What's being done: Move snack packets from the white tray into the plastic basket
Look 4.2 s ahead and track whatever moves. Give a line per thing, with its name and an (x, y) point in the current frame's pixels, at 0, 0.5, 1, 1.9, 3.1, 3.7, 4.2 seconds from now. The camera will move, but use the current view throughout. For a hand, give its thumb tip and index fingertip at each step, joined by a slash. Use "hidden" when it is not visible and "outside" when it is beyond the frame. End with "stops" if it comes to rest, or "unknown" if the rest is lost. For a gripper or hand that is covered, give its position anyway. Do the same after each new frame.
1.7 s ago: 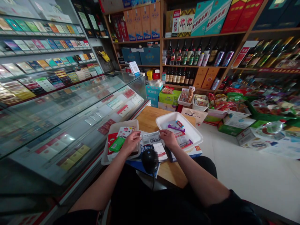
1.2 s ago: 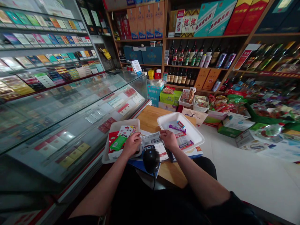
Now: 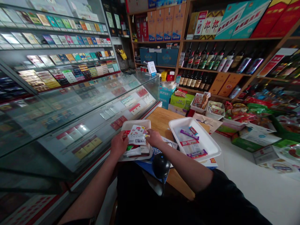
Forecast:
purple candy stick pack: (189, 134) (189, 134) (189, 134) (189, 132) (187, 128) (164, 134) (155, 141)
left hand: (127, 137)/(126, 131) (149, 136)/(150, 125) (178, 135)/(182, 127) (185, 130)/(185, 131) (179, 127)/(178, 130) (153, 131)/(153, 134) (144, 141)/(145, 143)
right hand: (147, 137)/(146, 131) (163, 137)/(166, 128) (192, 141)/(192, 134) (194, 136)/(192, 135) (197, 130)/(195, 131) (174, 135)/(172, 136) (167, 141)/(165, 141)

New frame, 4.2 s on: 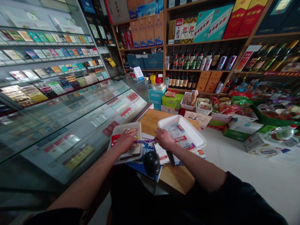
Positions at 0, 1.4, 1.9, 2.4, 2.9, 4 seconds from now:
purple candy stick pack: (144, 141) (127, 153) stops
right hand: (155, 140)/(154, 140) (138, 148)/(138, 148) (144, 144)/(143, 144) (171, 138)/(170, 137) (184, 138)/(182, 132) (186, 137)/(184, 138)

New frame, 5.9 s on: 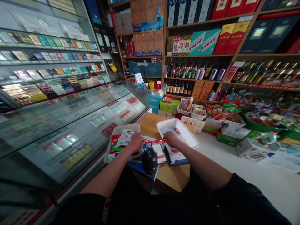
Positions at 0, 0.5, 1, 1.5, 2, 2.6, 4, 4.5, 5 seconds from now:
red and white snack stick packet: (153, 142) (147, 139) (130, 138) (126, 142) (128, 142) hidden hidden hidden hidden
small red and blue candy packet: (177, 131) (177, 131) (177, 131) (177, 131) (177, 131) (177, 131) (174, 128) (172, 133) (165, 133)
left hand: (144, 142)/(144, 144) (136, 140)/(138, 142) (120, 137)/(121, 139) (115, 138)/(116, 142) (118, 135)/(119, 136) (150, 131)/(151, 127) unknown
right hand: (164, 139)/(164, 140) (157, 137)/(158, 138) (141, 135)/(143, 137) (135, 136)/(137, 136) (138, 135)/(140, 136) (168, 131)/(168, 132) (176, 130)/(174, 131) (177, 132)/(178, 131) (172, 132)/(171, 132)

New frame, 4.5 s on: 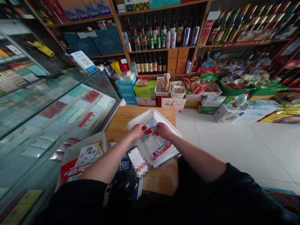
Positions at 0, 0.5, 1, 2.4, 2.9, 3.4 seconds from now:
small red and blue candy packet: (150, 131) (139, 136) (121, 153) (115, 165) (101, 168) (86, 175)
left hand: (146, 131)/(147, 130) (134, 140)/(136, 136) (111, 156)/(116, 148) (101, 174)/(108, 155) (84, 174)/(91, 160) (69, 189)/(73, 175)
right hand: (155, 130)/(155, 129) (147, 135)/(146, 135) (129, 149)/(129, 151) (121, 161)/(121, 161) (108, 164)/(109, 163) (94, 173)/(96, 170)

